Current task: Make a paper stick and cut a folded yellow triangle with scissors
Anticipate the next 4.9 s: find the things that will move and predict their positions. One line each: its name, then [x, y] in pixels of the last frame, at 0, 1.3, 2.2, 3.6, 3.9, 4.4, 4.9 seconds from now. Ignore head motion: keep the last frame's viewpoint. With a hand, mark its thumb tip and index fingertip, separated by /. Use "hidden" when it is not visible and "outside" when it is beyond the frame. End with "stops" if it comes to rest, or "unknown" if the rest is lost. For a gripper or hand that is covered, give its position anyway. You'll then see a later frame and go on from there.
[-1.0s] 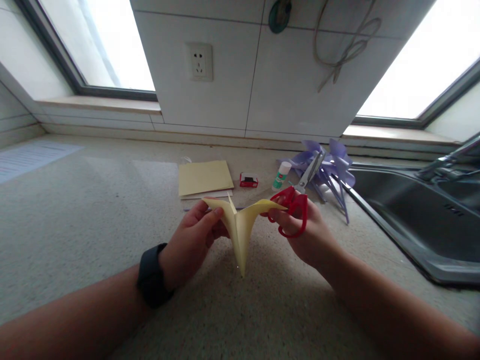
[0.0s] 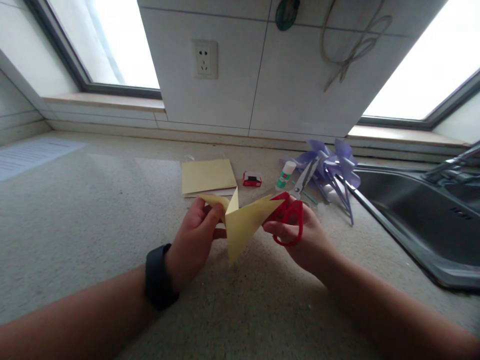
folded yellow paper: [240, 221] [257, 246] [257, 242] [235, 259] [237, 269] [239, 287] [238, 289]
red-handled scissors: [293, 204] [302, 215] [303, 214] [332, 266] [323, 279] [314, 295] [313, 298]
left hand: [226, 203]/[225, 198] [249, 253]/[258, 243] [252, 249]/[254, 250] [236, 256]/[238, 253] [240, 267]/[241, 266] [244, 283]/[249, 279] [243, 284]/[247, 281]
right hand: [262, 226]/[266, 206] [269, 239]/[277, 229] [272, 240]/[278, 227] [366, 325]/[330, 267] [355, 341]/[328, 282] outside/[323, 299] outside/[322, 300]

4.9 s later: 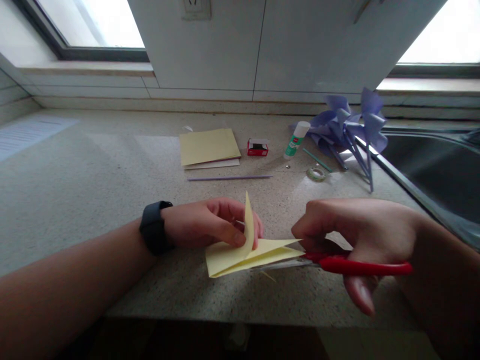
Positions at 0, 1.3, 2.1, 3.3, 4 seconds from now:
folded yellow paper: [243, 254] [242, 255] [241, 255] [247, 207] [243, 176]
red-handled scissors: [329, 263] [324, 260] [320, 258] [305, 172] [283, 180]
left hand: [248, 249]/[253, 246] [248, 244]/[252, 246] [248, 246]/[251, 248] [248, 201]/[254, 194] [239, 179]/[235, 173]
right hand: [383, 342]/[338, 264] [364, 331]/[335, 259] [339, 309]/[329, 255] [292, 192]/[290, 185] [258, 197]/[266, 182]

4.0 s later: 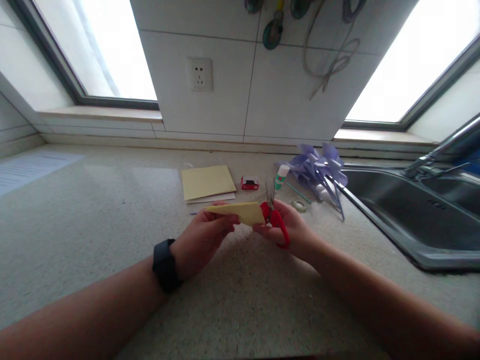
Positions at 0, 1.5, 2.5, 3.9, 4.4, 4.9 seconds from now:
folded yellow paper: [241, 212] [228, 225] [247, 246] [247, 253] stops
red-handled scissors: [273, 215] [305, 242] [316, 252] [316, 256] [313, 256] [309, 257]
left hand: [239, 216]/[235, 210] [231, 217]/[238, 234] [250, 251]/[258, 257] [249, 259]/[263, 263] [250, 259]/[259, 263] [251, 258]/[256, 271]
right hand: [255, 231]/[260, 216] [336, 252]/[307, 266] [348, 277]/[321, 267] [353, 279]/[326, 269] [349, 282]/[327, 270] [344, 283]/[323, 271]

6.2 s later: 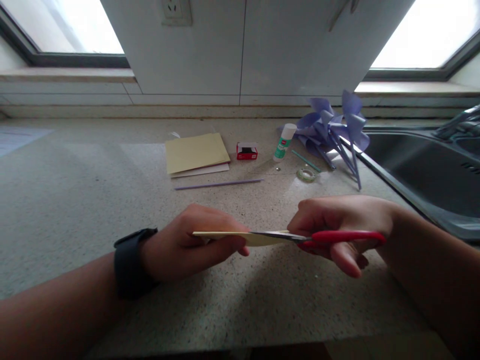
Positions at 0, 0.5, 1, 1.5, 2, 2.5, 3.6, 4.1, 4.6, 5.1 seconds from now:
folded yellow paper: [240, 236] [243, 240] [247, 246] [246, 246] [246, 247] [246, 248] [245, 239] [232, 217] [223, 211] [220, 208]
red-handled scissors: [312, 238] [310, 242] [307, 248] [305, 248] [301, 249] [300, 249] [336, 231] [285, 197] [285, 201] [285, 207]
left hand: [243, 245]/[248, 263] [244, 248]/[250, 264] [245, 257]/[255, 267] [246, 260]/[256, 266] [248, 259]/[258, 265] [248, 258]/[260, 263] [246, 251]/[267, 248] [230, 217]/[248, 212] [220, 202]/[246, 215] [218, 188]/[240, 208]
right hand: [351, 285]/[333, 257] [353, 294]/[331, 259] [349, 299]/[327, 260] [347, 302]/[324, 262] [349, 310]/[321, 264] [345, 314]/[320, 264] [362, 279]/[336, 235] [285, 204]/[290, 203] unknown

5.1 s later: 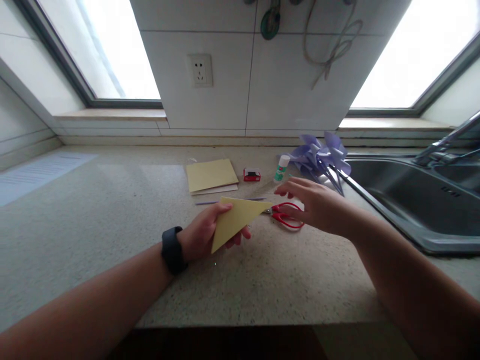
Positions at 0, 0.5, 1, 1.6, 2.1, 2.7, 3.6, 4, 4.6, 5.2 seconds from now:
folded yellow paper: [234, 218] [234, 218] [233, 204] [235, 198] [233, 201] [248, 200] [235, 206] [237, 207] [235, 204] [233, 195]
left hand: [233, 203]/[248, 219] [232, 191]/[253, 215] [224, 183]/[254, 200] [243, 208]/[243, 186] [247, 213]/[244, 184] [237, 195]/[246, 203] [242, 205]/[243, 190] [243, 211]/[245, 198] [242, 205]/[243, 200] [240, 198]/[241, 195]
right hand: [281, 209]/[276, 198] [256, 224]/[249, 211] [253, 218]/[256, 213] [246, 220]/[254, 221] [246, 215]/[250, 223] [262, 208]/[258, 209] [264, 205]/[262, 196] [256, 226]/[249, 202] [249, 235]/[247, 206] [253, 218]/[248, 214]

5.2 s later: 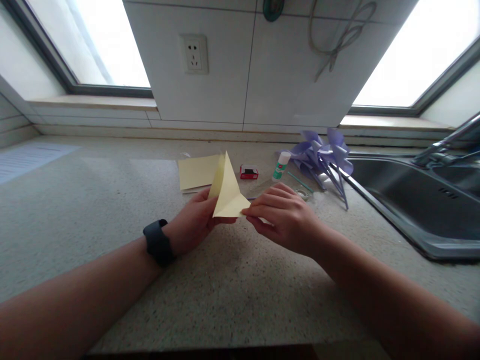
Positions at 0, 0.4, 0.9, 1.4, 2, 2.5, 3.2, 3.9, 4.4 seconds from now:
folded yellow paper: [227, 195] [231, 194] [242, 200] [245, 192] [247, 194] [250, 194] [249, 200] [250, 202] [248, 205]
left hand: [235, 198]/[237, 195] [234, 198]/[238, 196] [233, 199]/[240, 191] [233, 199]/[238, 187] [231, 203]/[234, 191] [231, 204]/[231, 174] [231, 205]/[229, 179] [230, 199]/[229, 181] [230, 200]/[228, 187]
right hand: [249, 221]/[244, 216] [249, 216]/[254, 215] [260, 197]/[268, 202] [268, 186]/[267, 188] [270, 189]/[264, 182] [271, 193]/[263, 183] [265, 193]/[261, 190] [265, 192]/[264, 183] [264, 193]/[264, 183]

